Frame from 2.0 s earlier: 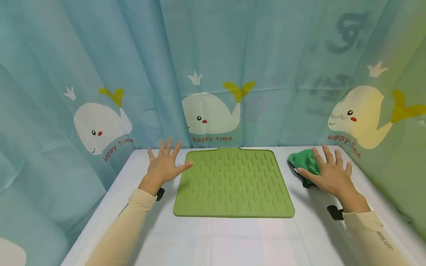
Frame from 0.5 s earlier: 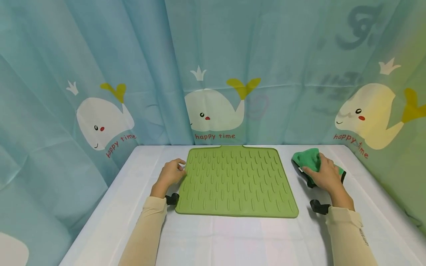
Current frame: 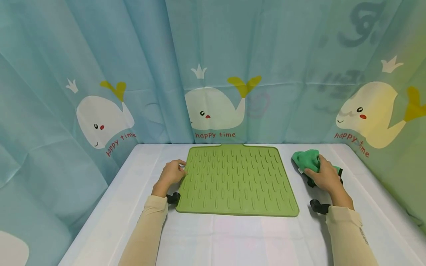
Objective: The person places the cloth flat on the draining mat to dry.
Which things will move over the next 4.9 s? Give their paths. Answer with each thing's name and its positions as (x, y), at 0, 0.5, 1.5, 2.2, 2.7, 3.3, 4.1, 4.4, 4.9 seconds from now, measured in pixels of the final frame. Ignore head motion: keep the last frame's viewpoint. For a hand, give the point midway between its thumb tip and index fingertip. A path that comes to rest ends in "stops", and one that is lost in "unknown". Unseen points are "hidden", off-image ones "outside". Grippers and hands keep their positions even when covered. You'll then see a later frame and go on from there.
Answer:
green cloth with black trim: (312, 163) (310, 165) (300, 156) (270, 155) (258, 153) (237, 164) (238, 168) stops
left hand: (185, 168) (185, 169) (184, 169) (184, 169) (184, 169) (185, 169) (186, 168) (190, 167) (209, 171)
right hand: (315, 162) (317, 162) (310, 147) (280, 149) (268, 147) (246, 157) (248, 162) (261, 158) (268, 169)

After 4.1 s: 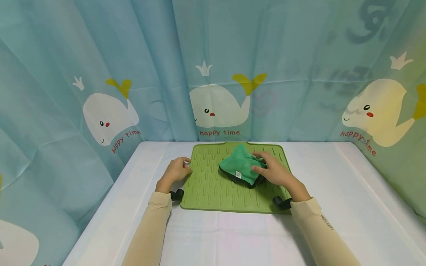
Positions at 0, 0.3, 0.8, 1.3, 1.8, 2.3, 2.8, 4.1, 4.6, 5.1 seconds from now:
green cloth with black trim: (242, 166) (243, 166) (243, 166) (244, 166) (242, 166) (243, 165) (243, 165) (240, 162) (236, 163) (235, 172)
left hand: (190, 166) (195, 165) (213, 168) (223, 171) (227, 175) (242, 180) (234, 169) (212, 171) (203, 172) (201, 190)
right hand: (253, 160) (266, 157) (272, 167) (266, 172) (263, 170) (251, 176) (254, 174) (268, 169) (268, 176) (265, 192)

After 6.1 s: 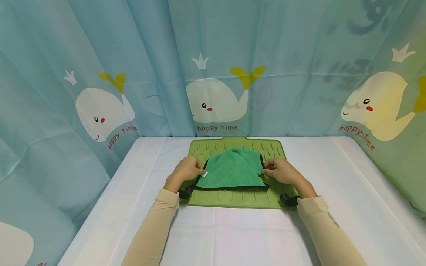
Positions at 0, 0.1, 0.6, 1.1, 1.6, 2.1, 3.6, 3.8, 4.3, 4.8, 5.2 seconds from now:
left hand: (202, 175) (200, 175) (195, 178) (205, 167) (233, 162) (244, 156) (225, 151) (227, 151) (218, 155) (215, 151) (213, 143)
right hand: (264, 171) (264, 170) (268, 159) (264, 163) (251, 163) (249, 166) (263, 156) (266, 154) (269, 153) (268, 158) (274, 160)

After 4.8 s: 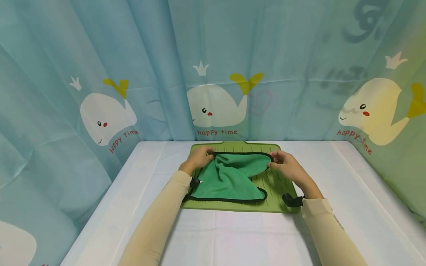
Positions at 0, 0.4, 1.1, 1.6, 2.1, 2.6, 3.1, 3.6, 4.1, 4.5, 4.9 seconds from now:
left hand: (215, 155) (213, 146) (208, 148) (206, 145) (204, 144) (201, 155) (199, 159) (198, 166) (198, 176) (198, 180) (197, 180)
right hand: (267, 162) (273, 163) (270, 165) (273, 154) (270, 142) (268, 158) (269, 157) (272, 168) (272, 179) (270, 186) (273, 188)

